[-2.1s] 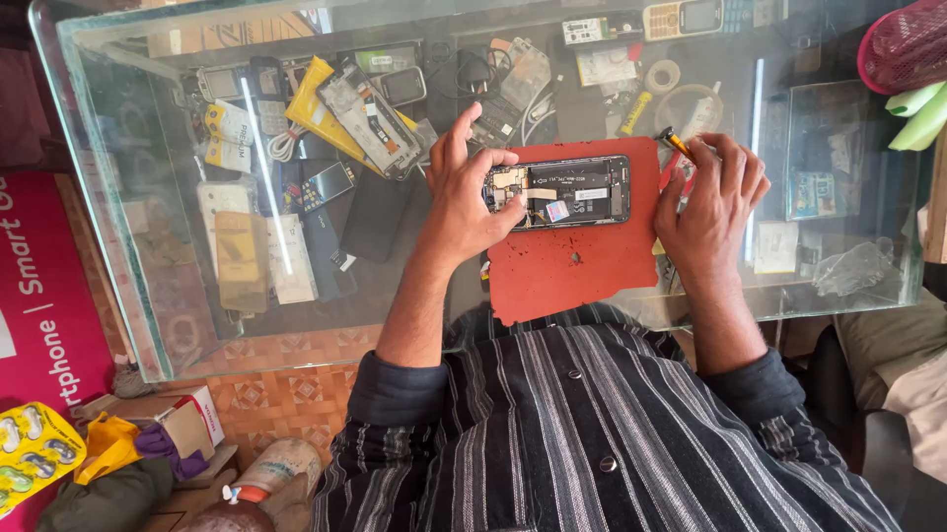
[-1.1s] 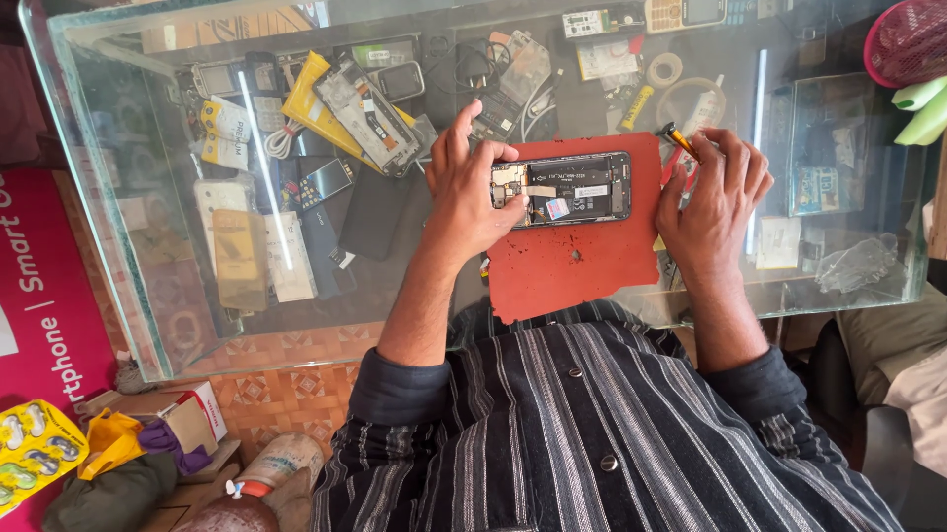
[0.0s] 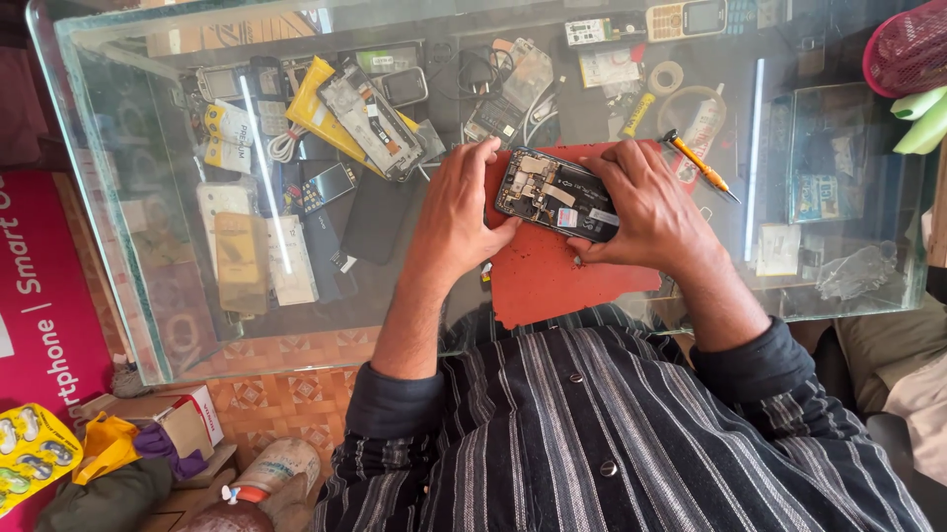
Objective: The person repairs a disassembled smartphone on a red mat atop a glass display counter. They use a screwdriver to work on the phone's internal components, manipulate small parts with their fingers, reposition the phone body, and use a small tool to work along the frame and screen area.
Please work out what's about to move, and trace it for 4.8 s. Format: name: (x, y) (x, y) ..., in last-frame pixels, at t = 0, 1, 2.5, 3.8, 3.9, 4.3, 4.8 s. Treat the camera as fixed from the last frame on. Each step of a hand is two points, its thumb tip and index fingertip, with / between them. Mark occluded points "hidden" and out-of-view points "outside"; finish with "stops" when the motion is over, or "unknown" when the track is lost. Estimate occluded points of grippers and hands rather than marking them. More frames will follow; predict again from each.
left hand: (515, 220)/(496, 143) (559, 207)/(558, 171) (572, 221)/(575, 187) (536, 190)/(562, 177) (537, 187)/(562, 179) (552, 190)/(568, 185) (552, 188)/(568, 185)
right hand: (577, 251)/(587, 155) (600, 195)/(606, 174) (581, 191)/(595, 177) (598, 194)/(595, 178) (593, 196)/(591, 181) (586, 195)/(590, 185) (593, 202)/(605, 192)

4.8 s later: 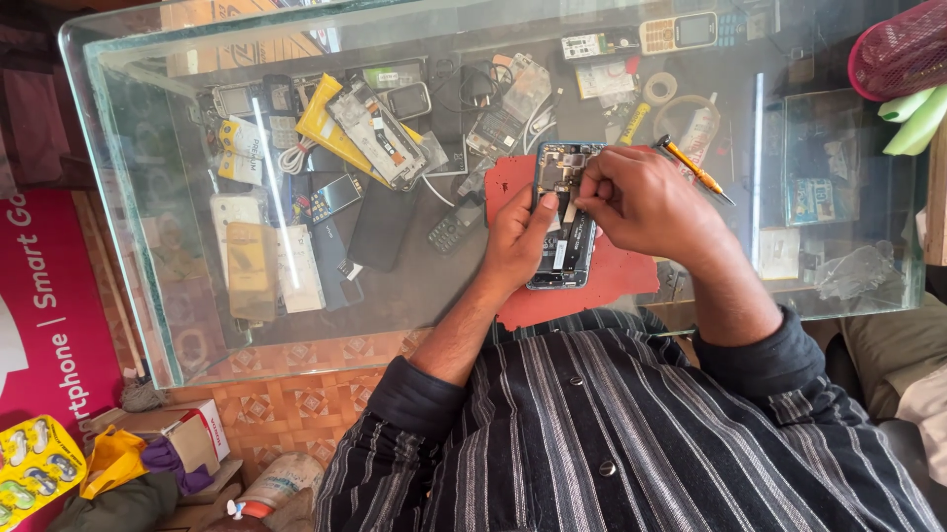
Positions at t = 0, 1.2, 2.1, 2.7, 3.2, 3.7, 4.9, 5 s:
opened smartphone with exposed battery: (567, 214) (544, 216) stops
orange precision screwdriver: (695, 168) (693, 169) (637, 233) (615, 240) (624, 230) (617, 237) (617, 240) (624, 233)
left hand: (551, 195)/(567, 192) (518, 270)/(524, 260) (578, 250)/(570, 212) stops
right hand: (592, 208)/(603, 197) (696, 196)/(700, 162) (623, 241)/(665, 221) (601, 248)/(613, 243) (605, 239)/(640, 212) (603, 249)/(628, 228) (613, 254)/(628, 229) (607, 242)/(641, 209)

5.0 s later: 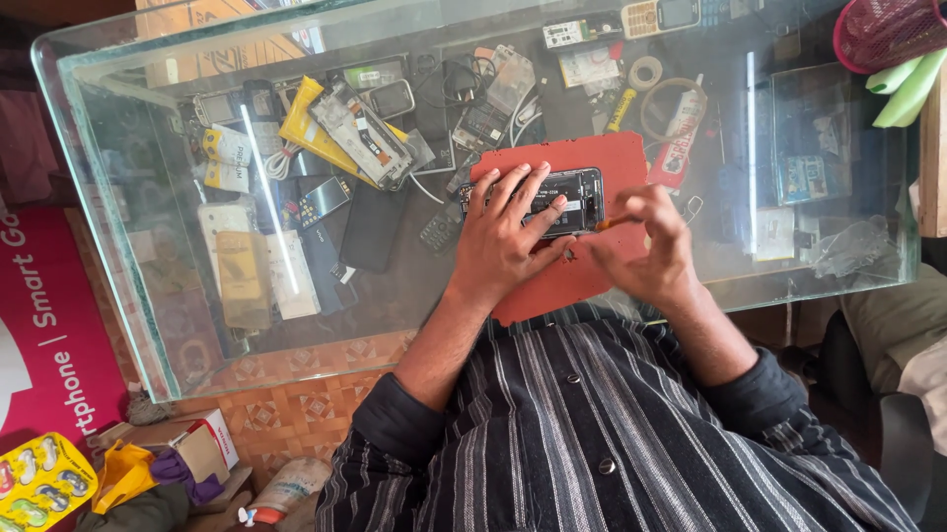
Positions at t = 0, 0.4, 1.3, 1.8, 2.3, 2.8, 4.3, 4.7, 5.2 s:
opened smartphone with exposed battery: (537, 205) (534, 206) (529, 206) (533, 207) (533, 207) (533, 207) (533, 208) (535, 197) (530, 180)
orange precision screwdriver: (614, 222) (579, 275) (593, 301) (670, 257) (638, 222) (638, 226) (638, 217) (615, 215) (612, 194)
left hand: (569, 240)/(560, 200) (574, 235)/(563, 201) (580, 219)/(576, 215) (466, 182)/(452, 173) (463, 186)/(451, 184) (524, 239)/(522, 233) (572, 243)/(552, 216) (574, 231)/(551, 204) (569, 208)/(543, 186)
right hand: (600, 231)/(630, 196) (596, 252)/(581, 226) (615, 306)/(595, 280) (648, 252)/(666, 231) (629, 231)/(669, 220) (630, 232)/(669, 223) (609, 224)/(663, 208) (591, 225)/(627, 207) (603, 197)/(615, 174)

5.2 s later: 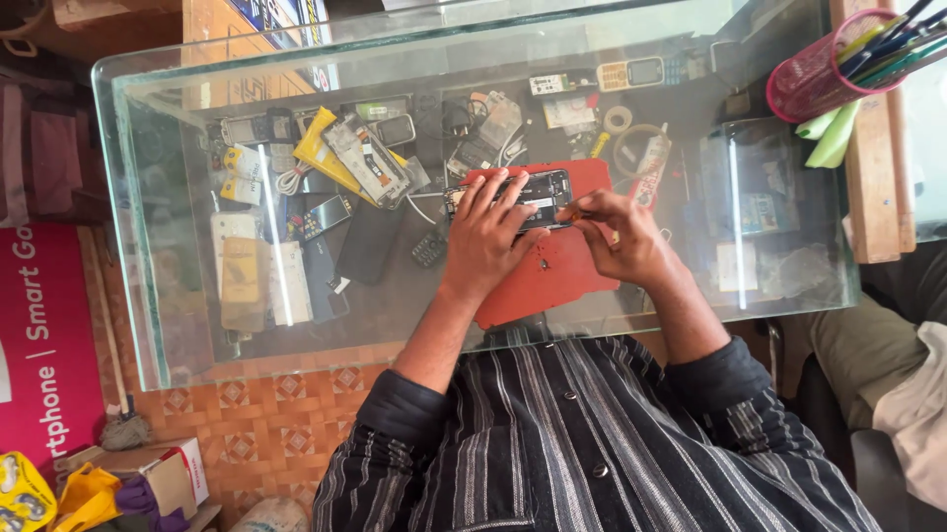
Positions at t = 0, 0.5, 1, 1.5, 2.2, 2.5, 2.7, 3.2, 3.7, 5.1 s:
orange precision screwdriver: (584, 216) hidden hidden hidden (587, 218) hidden hidden hidden hidden (631, 198)
left hand: (548, 230)/(526, 210) (543, 227)/(523, 205) (548, 230)/(528, 205) (548, 234)/(528, 208) (547, 235)/(529, 212) (545, 235)/(528, 213) (546, 235)/(529, 214) (549, 237)/(530, 215) (550, 237)/(531, 215) (563, 233)/(563, 228)
right hand: (577, 220)/(586, 196) (551, 217)/(559, 198) (577, 222)/(576, 191) (574, 218)/(583, 180) (580, 227)/(589, 198) (585, 235)/(580, 208) (572, 230)/(575, 205) (581, 237)/(579, 217) (576, 227)/(582, 198) (617, 209)/(658, 158)

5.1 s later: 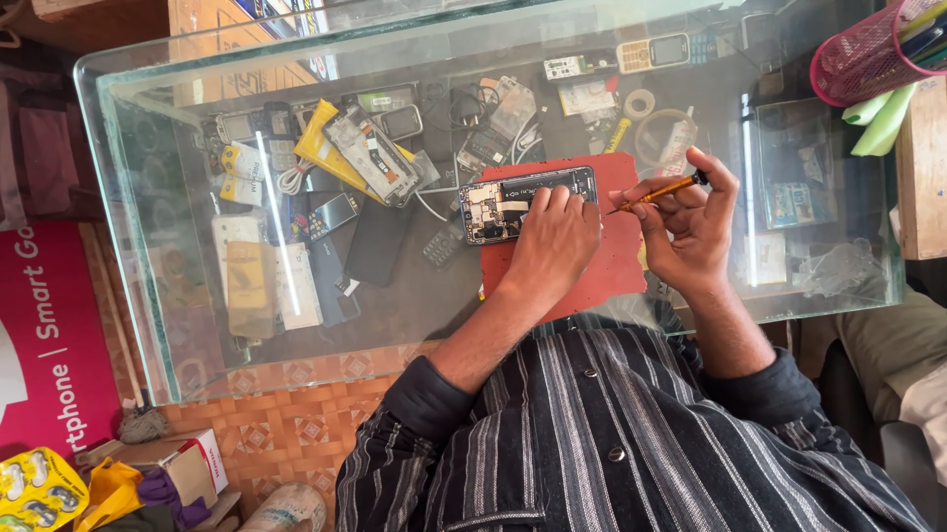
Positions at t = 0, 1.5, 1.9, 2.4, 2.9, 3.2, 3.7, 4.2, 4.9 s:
orange precision screwdriver: (657, 192) (613, 190) (613, 193) (608, 186) (608, 189) (606, 191) (614, 184) (622, 189) (655, 163)
left hand: (582, 228)/(581, 223) (552, 269)/(558, 263) (543, 266)/(556, 247) (575, 241)/(585, 208) (575, 240)/(584, 210) (571, 241)/(583, 211) (569, 242)/(583, 212) (575, 231)/(581, 208) (584, 198)/(580, 192)
right hand: (641, 203)/(689, 150) (599, 198)/(623, 169) (596, 200)/(620, 171) (606, 196)/(616, 160) (597, 212)/(618, 179) (613, 209)/(626, 178) (605, 195)/(621, 157) (618, 197)/(634, 157) (640, 179)/(698, 128)

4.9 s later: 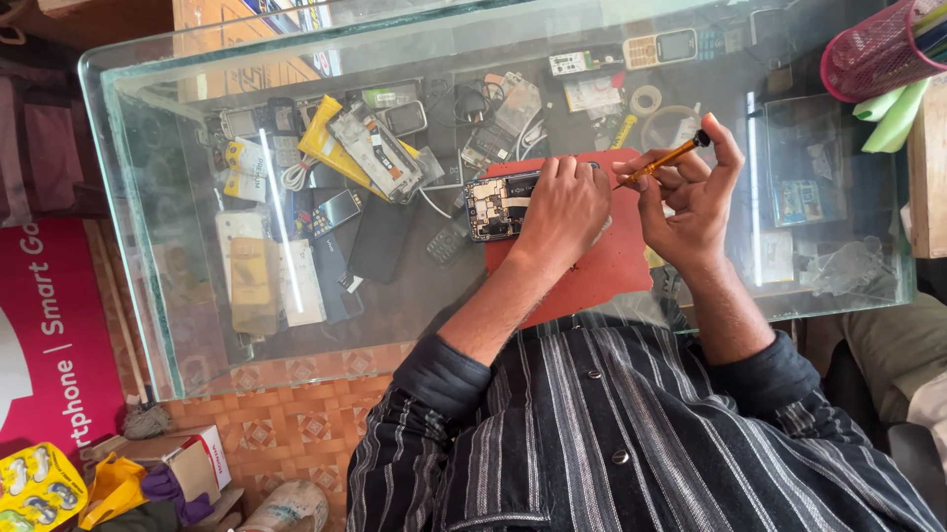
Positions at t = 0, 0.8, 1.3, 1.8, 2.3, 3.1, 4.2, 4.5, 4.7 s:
orange precision screwdriver: (661, 160) (619, 176) (622, 176) (624, 174) (609, 179) hidden (613, 179) (612, 179) (621, 168)
left hand: (589, 195)/(585, 189) (564, 260)/(563, 247) (558, 261)/(564, 252) (551, 260)/(565, 244) (551, 259)/(565, 243) (562, 258)/(570, 242) (585, 258)/(583, 207) stops
right hand: (647, 176)/(706, 124) (613, 185)/(642, 156) (610, 184)/(645, 148) (614, 185)/(646, 148) (599, 188)/(623, 164) (599, 199)/(606, 175) (606, 193)/(622, 157) (612, 198)/(615, 168) (609, 177)/(629, 136)

